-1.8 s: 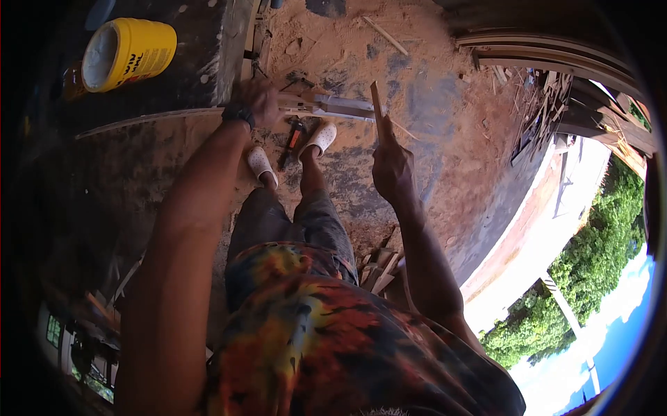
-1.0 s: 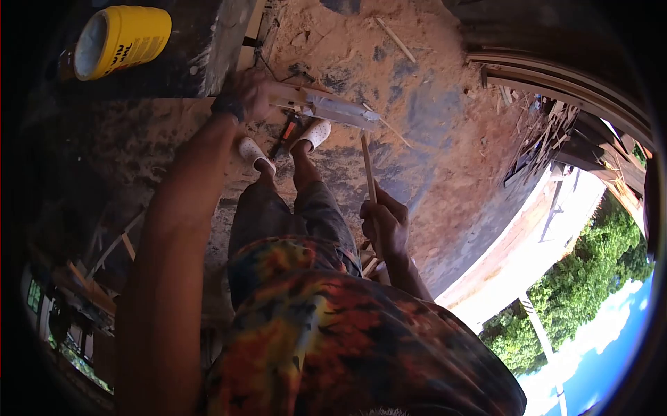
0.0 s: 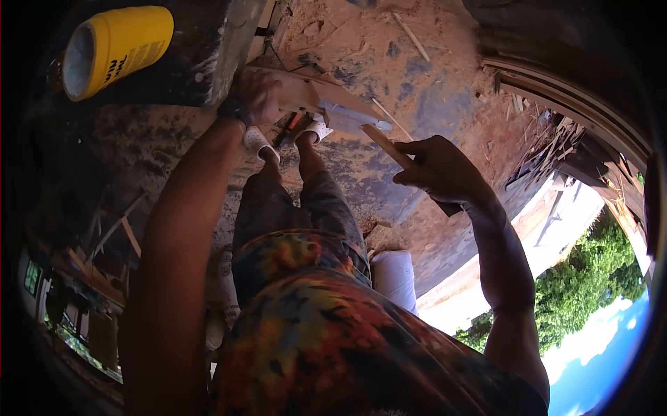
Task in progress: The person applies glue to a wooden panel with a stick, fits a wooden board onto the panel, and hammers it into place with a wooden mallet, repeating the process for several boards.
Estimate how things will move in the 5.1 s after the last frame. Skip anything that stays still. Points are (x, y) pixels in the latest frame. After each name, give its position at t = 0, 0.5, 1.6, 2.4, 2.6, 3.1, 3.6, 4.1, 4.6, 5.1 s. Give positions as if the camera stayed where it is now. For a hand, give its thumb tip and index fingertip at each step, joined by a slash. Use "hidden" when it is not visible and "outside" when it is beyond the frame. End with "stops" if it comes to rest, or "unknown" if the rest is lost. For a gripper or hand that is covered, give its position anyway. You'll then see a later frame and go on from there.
short flat wooden glue stick: (407, 164) (411, 158) (421, 145) (417, 145) (407, 142) (404, 172) (323, 160) (315, 133) (314, 150) (358, 163)
right hand: (399, 182)/(399, 154) (410, 189)/(411, 142) (438, 165)/(431, 144) (433, 165)/(424, 142) (426, 161)/(415, 139) (413, 192)/(408, 172) (326, 172)/(333, 154) (345, 148)/(345, 135) (335, 161)/(342, 144) (340, 175)/(360, 166)

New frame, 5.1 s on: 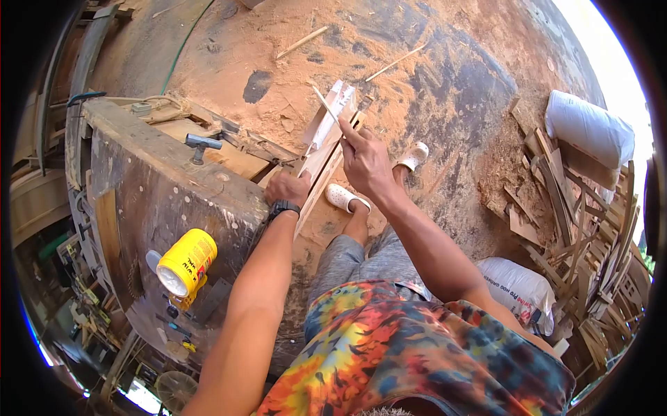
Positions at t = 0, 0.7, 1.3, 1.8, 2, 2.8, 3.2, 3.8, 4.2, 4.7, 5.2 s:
short flat wooden glue stick: (341, 125) (357, 162) (363, 150) (384, 195) (391, 207) (193, 308) (164, 282) (170, 283) stops
round white plastic lid: (154, 261) (154, 261) (154, 261) (154, 261) (154, 261) (154, 261) (154, 261) (154, 270) (154, 279) hidden hidden
left hand: (306, 174)/(291, 178) (304, 174)/(290, 178) (302, 174)/(290, 178) (298, 182)/(284, 169) (324, 217)/(304, 205) (331, 324)/(338, 323) (316, 356)/(322, 353) (335, 340)/(341, 335) (349, 323)/(352, 324) (321, 337)/(326, 334) (375, 320)/(373, 310)
right hand: (346, 145)/(343, 124) (371, 169)/(356, 143) (384, 172)/(358, 148) (396, 222)/(387, 205) (398, 225)/(398, 213) (206, 318)/(196, 307) (174, 292)/(164, 282) (151, 286)/(141, 272) (163, 287)/(144, 284) (193, 285)/(157, 281) (158, 259)/(126, 251)

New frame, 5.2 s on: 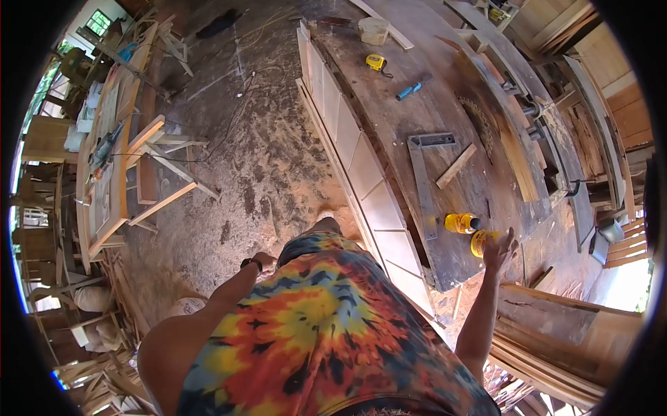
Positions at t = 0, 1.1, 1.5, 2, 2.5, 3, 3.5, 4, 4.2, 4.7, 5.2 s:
long pale wooden board: (340, 175) (340, 175) (340, 175) (342, 183) (332, 184) (285, 172) (293, 193) (308, 143) (327, 133) (407, 92) (383, 116)
large slatted wooden door panel: (360, 166) (360, 166) (360, 166) (360, 166) (360, 166) (360, 166) (360, 166) (360, 166) (360, 166) (354, 154) (343, 152)
left hand: (270, 260)/(278, 262) (276, 144)/(270, 148) (336, 158)/(325, 161) (335, 157)/(325, 160) (331, 169)/(326, 172) (305, 168)/(302, 168) (266, 139)/(269, 139) (270, 125)/(275, 122) (281, 124)/(293, 121) (331, 104)/(345, 94) (324, 103)/(328, 105)
right hand: (490, 237)/(513, 228) (335, 218)/(341, 226) (302, 197)/(316, 195) (307, 194)/(321, 193) (338, 189)/(345, 190) (333, 198)/(330, 208) (320, 188)/(317, 197) (301, 180)/(306, 171) (307, 172)/(315, 167) (344, 125)/(366, 114) (363, 161)/(373, 147)

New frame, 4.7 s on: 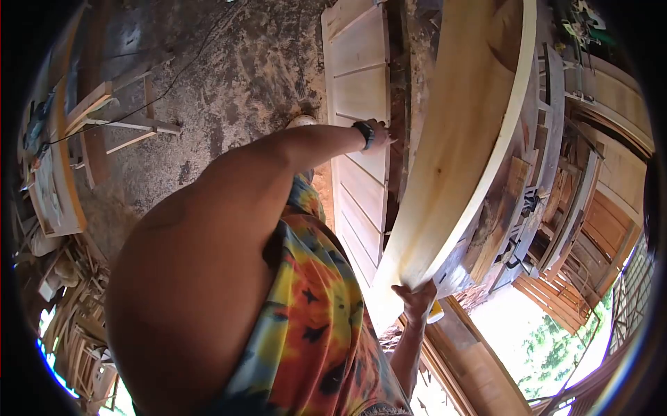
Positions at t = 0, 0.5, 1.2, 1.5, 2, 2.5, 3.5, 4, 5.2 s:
long pale wooden board: (453, 166) (412, 155) (385, 185) (372, 191) (368, 194) (367, 184) (371, 194) (349, 214) (350, 218)
large slatted wooden door panel: (360, 166) (347, 156) stops
left hand: (373, 145)/(393, 134) (363, 134)/(365, 132) (379, 106)/(346, 72) (389, 96)/(343, 52) (379, 96)/(336, 52) (378, 72)/(338, 31) (384, 97)/(346, 54) (365, 74)/(359, 71) (383, 100)/(360, 87)
right hand: (393, 287)/(414, 267) (385, 285)/(399, 275) (369, 288)/(382, 277) (357, 282)/(373, 269) (355, 284)/(373, 271) (353, 272)/(372, 258) (358, 280)/(376, 267) (357, 266)/(371, 259) (352, 255)/(366, 245)

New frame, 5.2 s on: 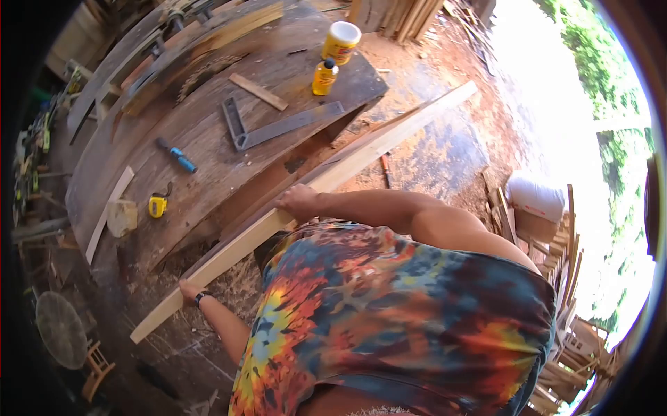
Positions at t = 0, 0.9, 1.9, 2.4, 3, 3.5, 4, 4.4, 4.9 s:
long pale wooden board: (279, 218) (280, 209) (239, 235) (239, 240) (289, 202) (339, 155) (409, 114) (400, 89) (398, 70)
wooden mallet with dark handle: (122, 224) (122, 224) (122, 224) (124, 222) (372, 211) (480, 217) (456, 162) (429, 154) (438, 150)
left hand: (179, 278)/(188, 286) (274, 217)/(269, 212) (271, 207)/(261, 196) (263, 215)/(259, 211) (281, 214)/(268, 204) (304, 196)/(303, 166) (403, 123)/(410, 97) (412, 103)/(398, 92) (413, 103)/(396, 95)
right hand: (298, 219)/(282, 208) (299, 210)/(274, 188) (153, 256)/(157, 254) (111, 247)/(115, 252) (386, 254)/(385, 240) (477, 230)/(478, 232) (461, 174)/(461, 174) (436, 161)/(434, 161) (446, 159)/(439, 153)

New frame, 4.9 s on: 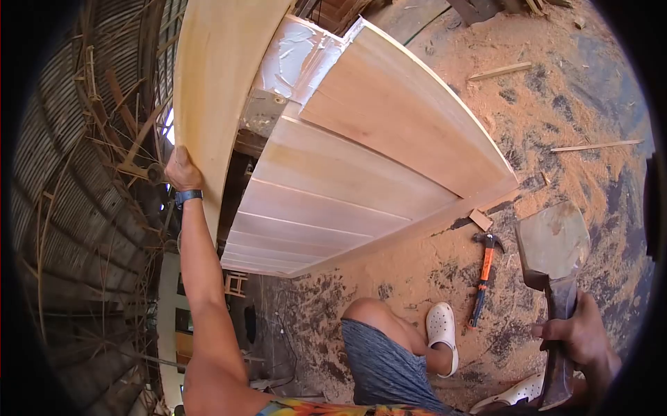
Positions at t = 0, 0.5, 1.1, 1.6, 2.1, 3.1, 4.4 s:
long pale wooden board: (217, 88) (211, 93) (209, 97) (218, 97) (214, 107) (218, 96) (218, 95)
wooden mallet with dark handle: (558, 279) (504, 72) (446, 46) (450, 46) (465, 48) (447, 4) (477, 56)
right hand: (535, 332)/(541, 292) (491, 134)/(487, 112) (429, 81)/(431, 82) (427, 78)/(431, 85) (436, 61)/(443, 65) (448, 52)/(453, 48) (461, 47)/(464, 49)

